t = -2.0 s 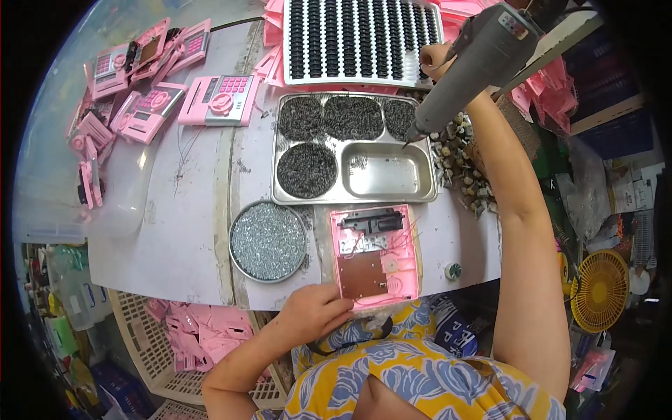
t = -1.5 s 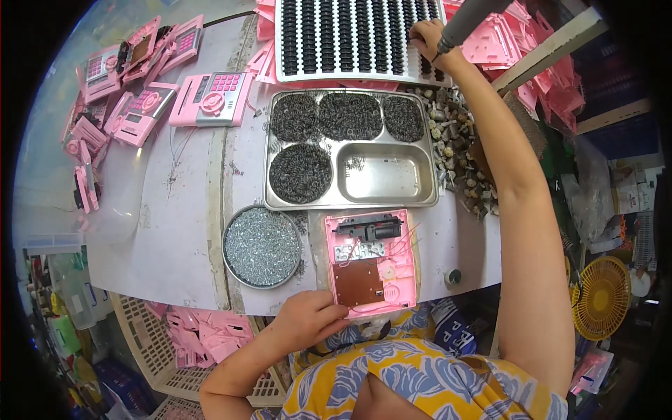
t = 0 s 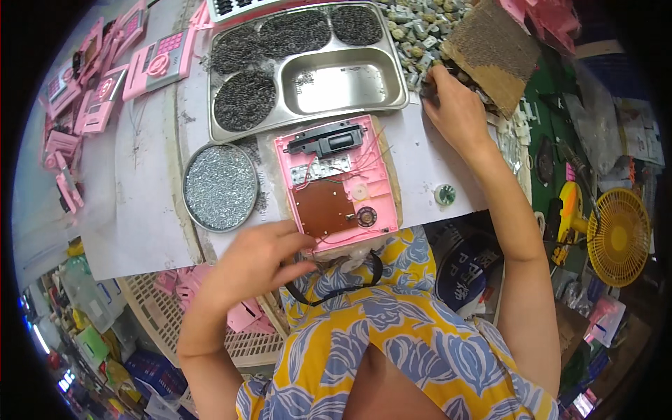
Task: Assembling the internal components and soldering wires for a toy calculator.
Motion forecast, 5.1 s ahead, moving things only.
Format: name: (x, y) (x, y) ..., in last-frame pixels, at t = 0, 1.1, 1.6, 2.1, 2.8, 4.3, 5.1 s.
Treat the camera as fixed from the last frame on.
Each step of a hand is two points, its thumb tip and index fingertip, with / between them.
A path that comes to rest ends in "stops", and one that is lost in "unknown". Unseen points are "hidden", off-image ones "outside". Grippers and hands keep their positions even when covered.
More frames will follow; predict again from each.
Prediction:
white plastic latch: hidden hidden (483, 141) (347, 153) (367, 201) (369, 190) (368, 190)
small metal spring: hidden (301, 76) (329, 169) (331, 165) (335, 201) (349, 196) hidden
left hand: (310, 264)/(310, 247) (300, 81)/(298, 70) (319, 172)/(317, 168) (335, 168)/(323, 169) (324, 207)/(323, 206) (350, 238)/(343, 210) (366, 209)/(370, 173)
right hand: (432, 96)/(434, 80) (484, 124)/(490, 117) (479, 148)/(484, 133) (343, 179)/(350, 152) (376, 215)/(361, 196) (386, 196)/(379, 179) (432, 130)/(431, 114)

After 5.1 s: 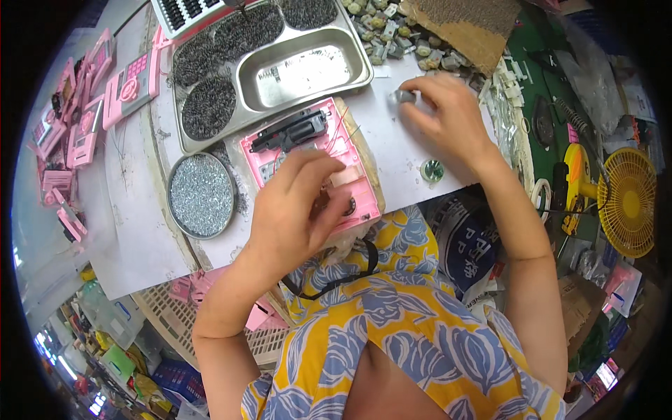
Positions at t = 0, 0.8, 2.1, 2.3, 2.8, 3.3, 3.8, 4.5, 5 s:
small silver motor: (405, 97) (462, 99) (449, 147) (446, 164) (438, 164) (370, 216) (370, 225) (372, 241) (375, 244)
left hand: (343, 197)/(339, 159) (420, 61)/(419, 53) (336, 207)/(337, 194) (332, 233)/(331, 223) (348, 241)/(347, 230) (360, 238)/(346, 209) (358, 242)/(343, 217) (359, 254)/(350, 237) (354, 254)/(352, 251)
right hand: (410, 104)/(407, 87) (459, 112)/(455, 78) (453, 162)/(456, 160) (451, 177)/(447, 155) (448, 176)/(441, 150) (380, 234)/(365, 192) (377, 239)/(371, 200) (376, 246)/(378, 230) (378, 251)/(376, 231)

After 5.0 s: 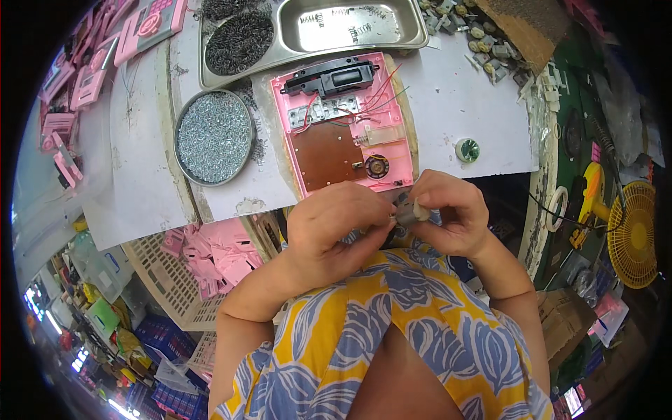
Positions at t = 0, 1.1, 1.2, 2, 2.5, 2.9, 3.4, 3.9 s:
small silver motor: (410, 213) (453, 146) (451, 144) (448, 137) (416, 118) (387, 95) (390, 97) (383, 104)
left hand: (381, 221)/(384, 217) (370, 119)/(364, 98) (373, 113)/(367, 97) (337, 146)/(339, 139) (344, 146)/(338, 135) (342, 144)/(334, 134) (344, 146)/(334, 137) (335, 128)/(329, 120)
right hand: (405, 223)/(414, 199) (451, 165)/(460, 142) (452, 159)/(464, 135) (457, 149)/(440, 125) (419, 128)/(414, 104) (398, 105)/(394, 84) (399, 109)/(397, 88) (397, 111)/(391, 86)

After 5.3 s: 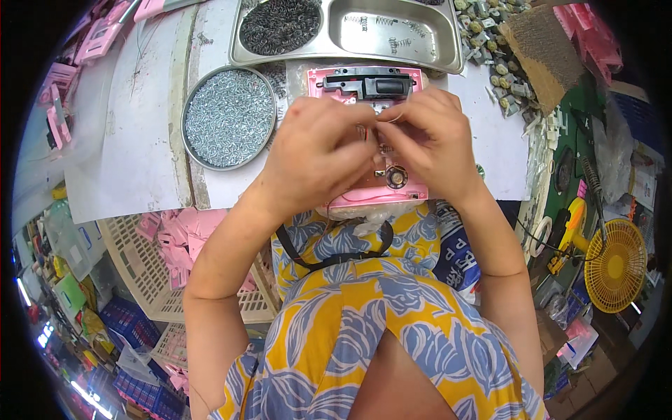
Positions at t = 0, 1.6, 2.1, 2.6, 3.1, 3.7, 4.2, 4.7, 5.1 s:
black-handled soldering iron: hidden (500, 184) (478, 179) (475, 177) (486, 179) (479, 173) (480, 173) (478, 171) (474, 169)
left hand: (363, 154)/(364, 146) (394, 131)/(392, 123) (391, 131)/(392, 122) unknown
right hand: (384, 129)/(387, 121) (515, 195)/(523, 187) (468, 184)/(483, 171) (467, 182)/(480, 170) (479, 182)/(493, 170) (468, 176)/(485, 163) (467, 176)/(484, 163) (466, 175)/(483, 161) (461, 174)/(477, 160)

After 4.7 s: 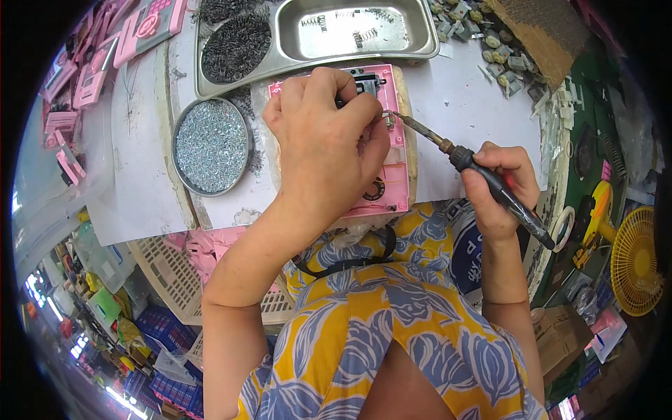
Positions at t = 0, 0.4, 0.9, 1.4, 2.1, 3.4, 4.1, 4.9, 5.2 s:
black-handled soldering iron: (472, 169) (467, 167) (482, 168) (484, 169) (481, 170) (497, 169) (482, 146) (391, 109) (470, 146)
thin green wire: hidden hidden hidden hidden hidden (312, 154) (357, 132) (348, 109) (335, 107)
left hand: (374, 126)/(369, 118) (374, 124)/(370, 117) (375, 125)/(370, 123) (372, 125)/(370, 117) (374, 130)/(366, 120) (274, 169)/(291, 149) (353, 144)/(355, 138) (334, 118)/(331, 110) (328, 113)/(321, 107)
right hand: (458, 174)/(478, 156) (454, 174)/(472, 155) (470, 171)/(489, 155) (472, 173)/(491, 156) (469, 173)/(487, 156) (490, 175)/(510, 160) (466, 157)/(487, 130) (371, 149)/(378, 98) (458, 161)/(479, 127)

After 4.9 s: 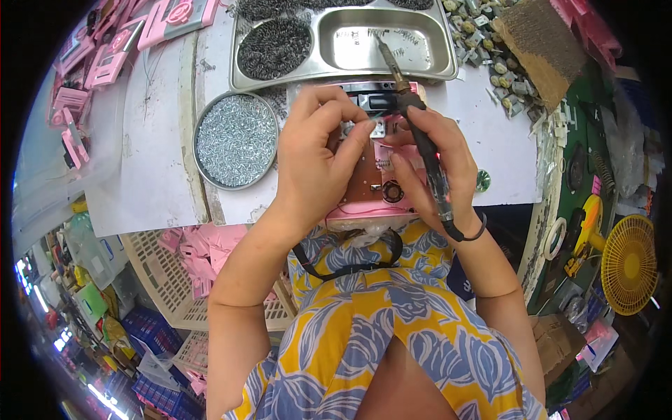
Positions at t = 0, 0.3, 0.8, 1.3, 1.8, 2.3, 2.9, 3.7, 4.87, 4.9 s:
black-handled soldering iron: (417, 121) (482, 156) (456, 170) (448, 165) (445, 164) (461, 169) (460, 163) (446, 155) (507, 169) (509, 169)
thin green wire: (378, 118) (364, 115) (356, 120) (353, 121) (355, 120) (361, 115) (371, 118) (369, 117) (351, 126) (351, 126)
left hand: (364, 125)/(361, 117) (356, 120)/(350, 114) (357, 126)/(348, 118) (355, 121)/(348, 117) (354, 120)/(347, 117) (354, 121)/(348, 116) (362, 128)/(358, 121) (361, 127)/(357, 120) (386, 185)/(392, 163) (396, 201)/(407, 179)
right hand: (394, 155)/(409, 110) (472, 168)/(491, 140) (445, 176)/(456, 155) (437, 169)/(446, 149) (434, 169)/(443, 151) (452, 175)/(463, 155) (452, 169)/(458, 148) (438, 157)/(441, 140) (504, 174)/(513, 152) (505, 173)/(515, 152)

